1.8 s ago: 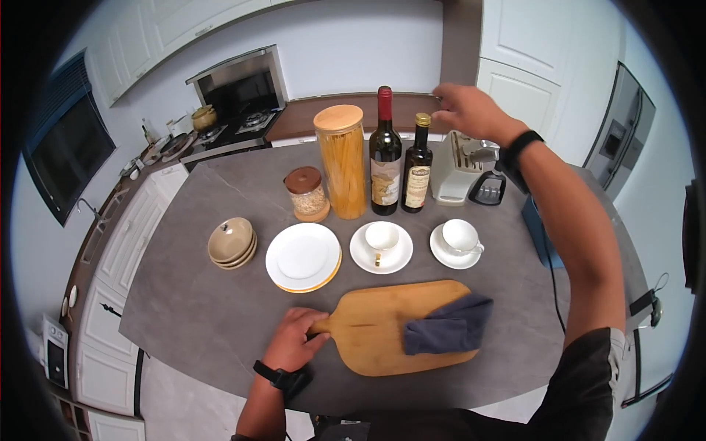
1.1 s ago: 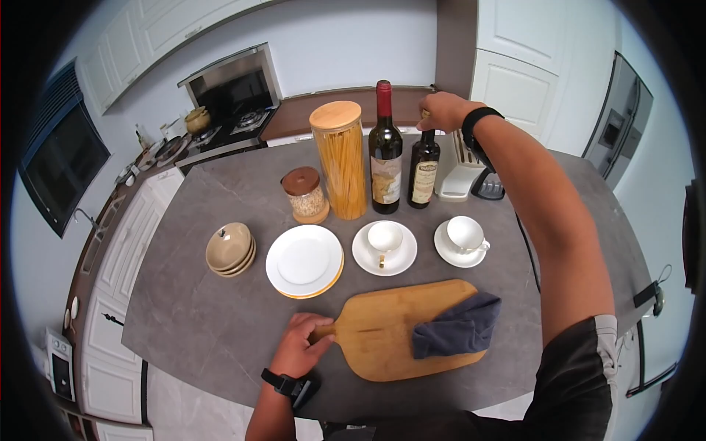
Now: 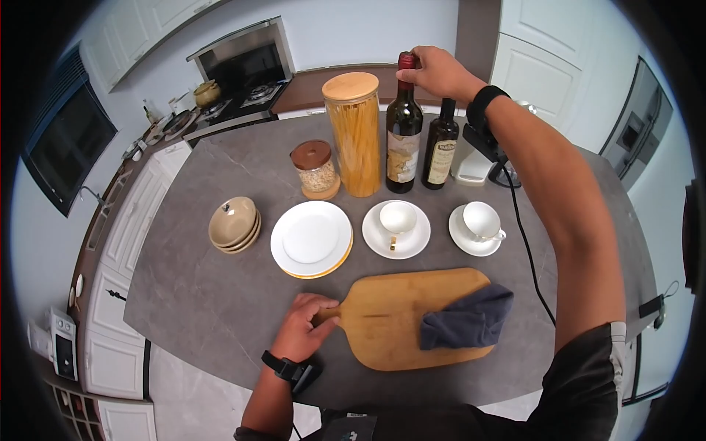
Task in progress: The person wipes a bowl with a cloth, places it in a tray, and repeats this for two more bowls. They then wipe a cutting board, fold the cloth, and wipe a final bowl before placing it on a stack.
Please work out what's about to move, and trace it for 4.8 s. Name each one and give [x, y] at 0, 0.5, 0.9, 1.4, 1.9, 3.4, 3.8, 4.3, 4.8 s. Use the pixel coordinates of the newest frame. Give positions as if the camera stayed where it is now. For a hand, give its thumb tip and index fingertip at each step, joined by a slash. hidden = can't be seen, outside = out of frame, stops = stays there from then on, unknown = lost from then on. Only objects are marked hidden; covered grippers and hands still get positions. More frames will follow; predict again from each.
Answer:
right hand: [399, 76]/[413, 64] [397, 76]/[408, 63] [396, 74]/[409, 62] [412, 66]/[417, 48] [442, 99]/[443, 89] [337, 113]/[327, 78] [303, 128]/[279, 86] [314, 178]/[295, 155] [305, 180]/[286, 152]

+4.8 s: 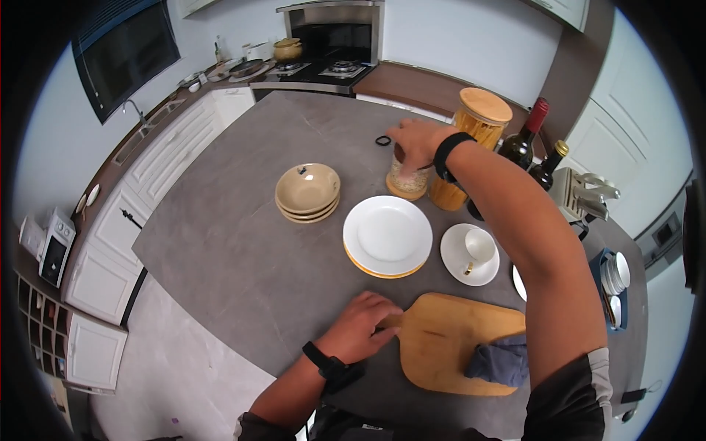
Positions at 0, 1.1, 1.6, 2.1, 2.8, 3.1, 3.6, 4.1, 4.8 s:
stack of tan bowls: [308, 192] [308, 192] [308, 192] [308, 192] [308, 192] [309, 193] [307, 192] [297, 224] [307, 222]
blue-gray cloth: [501, 361] [478, 356] [486, 330] [476, 353] [503, 339] [504, 340] [504, 340] [506, 342] [518, 352]
left hand: [395, 329]/[401, 311] [391, 318]/[389, 312] [379, 319]/[374, 309] [367, 314]/[365, 304] [277, 199]/[284, 221] [298, 200]/[297, 203] [296, 207]/[299, 200] [279, 241]/[283, 233] [278, 246]/[291, 267]
right hand: [409, 176]/[394, 139] [486, 388]/[495, 375] [466, 372]/[474, 355] [478, 385]/[489, 369] [507, 366]/[518, 356] [508, 366]/[519, 356] [507, 365]/[519, 355] [508, 365]/[521, 354] [560, 310]/[554, 314]

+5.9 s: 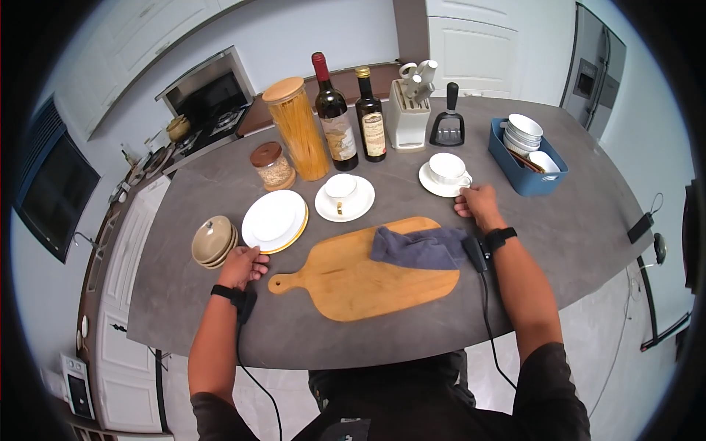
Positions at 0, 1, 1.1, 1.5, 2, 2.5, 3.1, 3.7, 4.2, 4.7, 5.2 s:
stack of white and yellow plates: [275, 220] [273, 220] [273, 220] [273, 220] [273, 220] [273, 220] [275, 221] [298, 210] [318, 200] stops
gold-handled white cup with saucer: [343, 194] [344, 194] [346, 193] [374, 183] [388, 178] stops
left hand: [256, 246]/[261, 254] [330, 215]/[331, 220] [330, 212]/[332, 217] [362, 201]/[364, 205] [378, 196]/[378, 201] [347, 200]/[348, 209] [262, 239]/[263, 249] [285, 225]/[281, 231] [303, 216]/[299, 223] [299, 217]/[297, 223] [189, 255]/[192, 260]

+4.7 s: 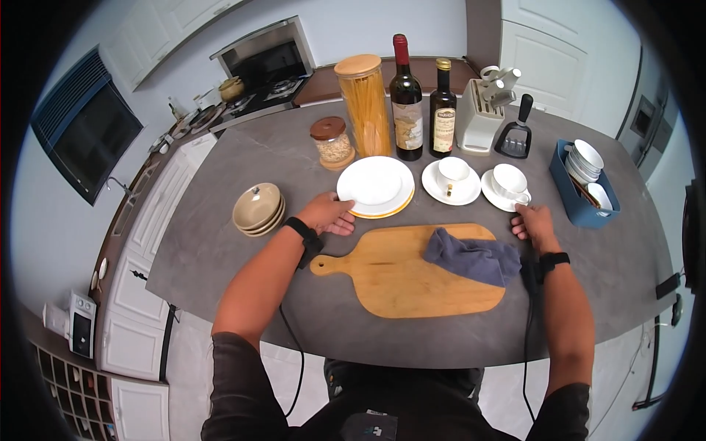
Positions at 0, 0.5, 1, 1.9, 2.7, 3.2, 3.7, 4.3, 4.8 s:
stack of tan bowls: [258, 208] [258, 208] [266, 206] [298, 185] [301, 196] stops
blue-gray cloth: [472, 257] [472, 257] [472, 257] [472, 257] [463, 257] [388, 290] [476, 326] [424, 313] [402, 296]
left hand: [355, 200]/[351, 206] [230, 221]/[231, 226] [254, 214]/[260, 215] [283, 192]/[290, 193] [323, 277]/[334, 251] [325, 273]/[338, 253] [362, 302]/[370, 270] [388, 312]/[387, 295] [354, 270]/[357, 255]
right hand: [518, 205]/[517, 216] [518, 205]/[517, 216] [523, 218]/[521, 228] [523, 219]/[521, 228] [489, 282]/[486, 261] [413, 304]/[397, 291] [511, 335]/[503, 322] [468, 350]/[469, 341] [459, 353]/[460, 337]

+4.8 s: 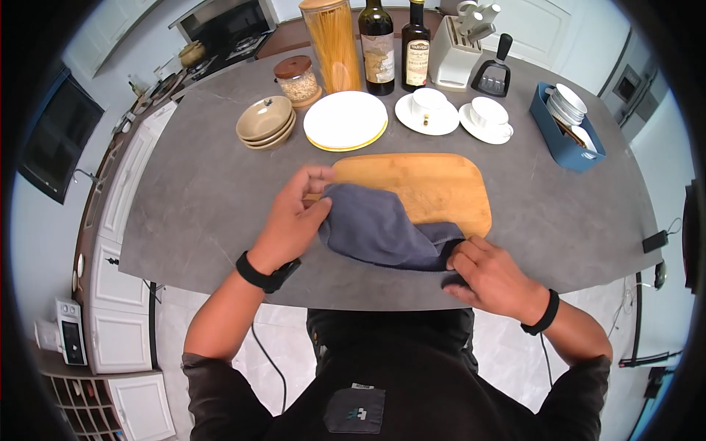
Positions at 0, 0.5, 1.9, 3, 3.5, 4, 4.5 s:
blue-gray cloth: [384, 229] [391, 242] [404, 143] [389, 201] [387, 204] [389, 214] [392, 225]
left hand: [328, 199]/[331, 182] [323, 274]/[349, 240] [238, 102]/[256, 98] [309, 168]/[310, 183] [323, 228]/[305, 198] [321, 267]/[322, 243] [309, 269]/[313, 252]
right hand: [454, 288]/[454, 268] [470, 257]/[477, 251] [576, 117]/[569, 112] [461, 159]/[466, 168] [464, 215]/[471, 193] [470, 255]/[465, 234] [485, 259]/[476, 240]

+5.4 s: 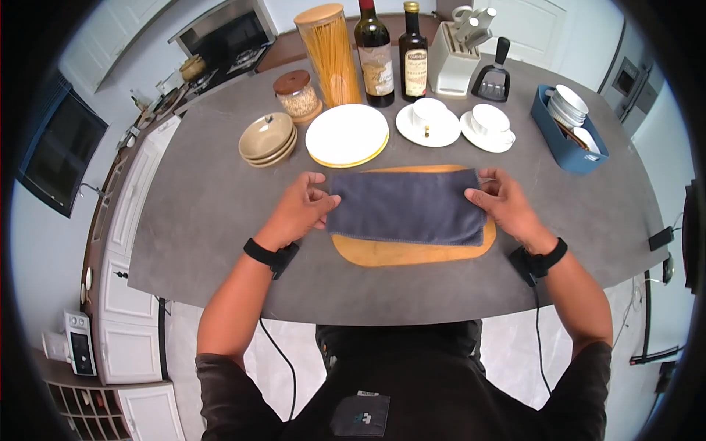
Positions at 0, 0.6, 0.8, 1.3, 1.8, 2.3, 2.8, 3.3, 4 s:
blue-gray cloth: [406, 206] [408, 205] [408, 215] [412, 216] [411, 220] [363, 226] [376, 221] [463, 195] [374, 230]
left hand: [338, 198]/[324, 181] [345, 215]/[337, 195] [348, 233]/[339, 214] [355, 248]/[347, 232] [359, 285]/[364, 252] [346, 290]/[350, 259] [297, 233]/[309, 211] [289, 226]/[309, 210] [287, 226]/[294, 210]
right hand: [468, 193]/[479, 176] [485, 203]/[486, 174] [486, 215]/[485, 188] [490, 224]/[483, 207] [489, 203]/[482, 175] [371, 240]/[366, 209] [363, 270]/[345, 225] [456, 218]/[449, 182] [374, 275]/[349, 243]

